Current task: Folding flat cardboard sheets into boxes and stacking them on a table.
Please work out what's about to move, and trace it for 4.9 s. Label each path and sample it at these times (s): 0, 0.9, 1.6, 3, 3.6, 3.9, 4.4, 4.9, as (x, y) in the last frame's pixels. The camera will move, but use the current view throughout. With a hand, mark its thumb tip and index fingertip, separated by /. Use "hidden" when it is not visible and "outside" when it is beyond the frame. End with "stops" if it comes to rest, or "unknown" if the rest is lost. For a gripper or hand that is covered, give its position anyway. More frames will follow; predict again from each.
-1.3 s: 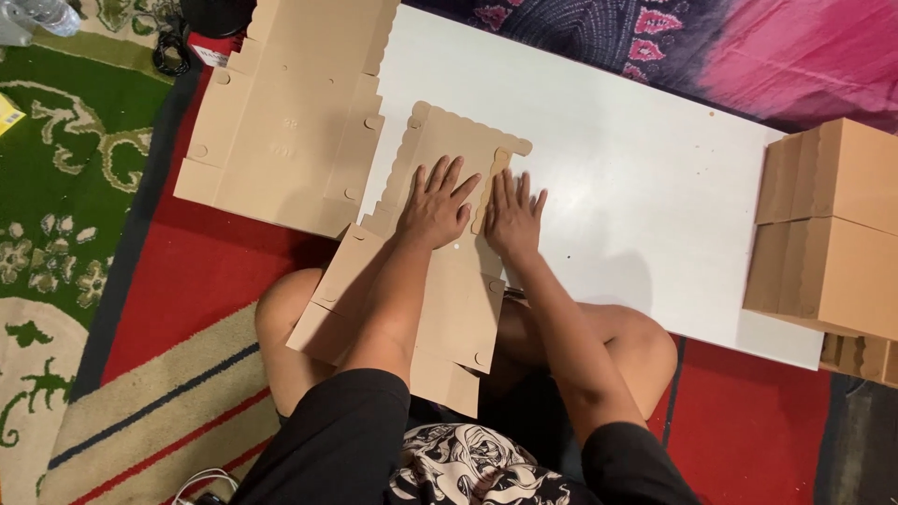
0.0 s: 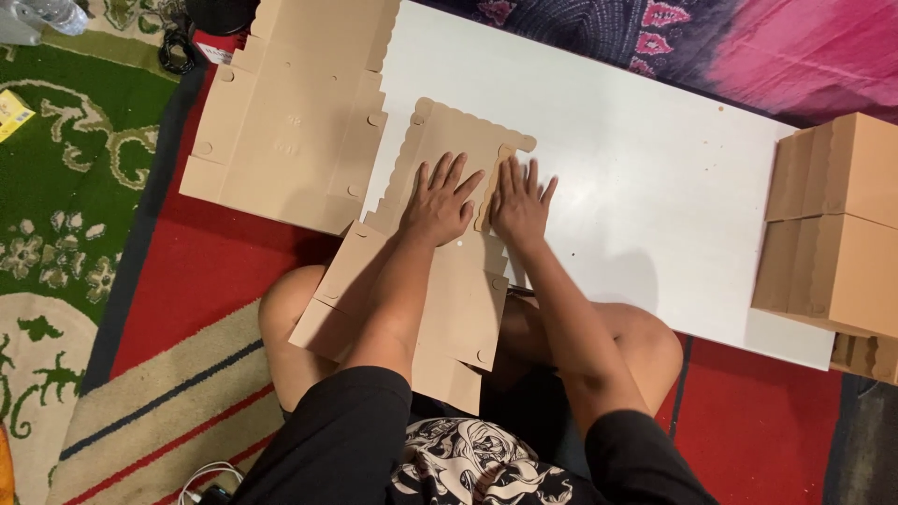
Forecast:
right hand: (497, 190)/(506, 162) (503, 177)/(510, 148) (499, 190)/(506, 162) (488, 231)/(491, 203) (490, 207)/(496, 180) (489, 224)/(494, 195) (490, 231)/(497, 202) (499, 181)/(510, 149)

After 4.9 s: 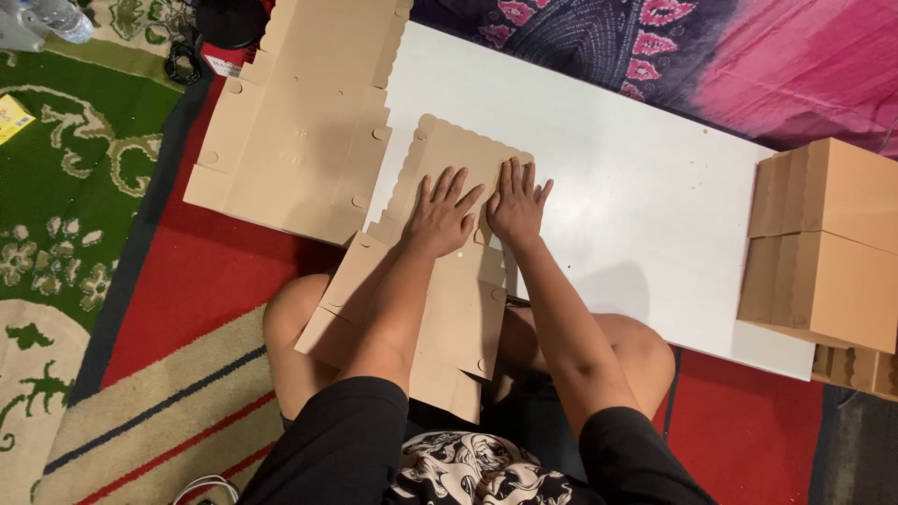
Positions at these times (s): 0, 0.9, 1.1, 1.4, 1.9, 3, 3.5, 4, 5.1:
right hand: (497, 193)/(508, 162) (498, 189)/(506, 159) (488, 227)/(495, 196) (484, 236)/(491, 206) (493, 211)/(500, 184) (488, 241)/(493, 212) (496, 195)/(503, 169) (490, 207)/(496, 181) (495, 172)/(509, 145)

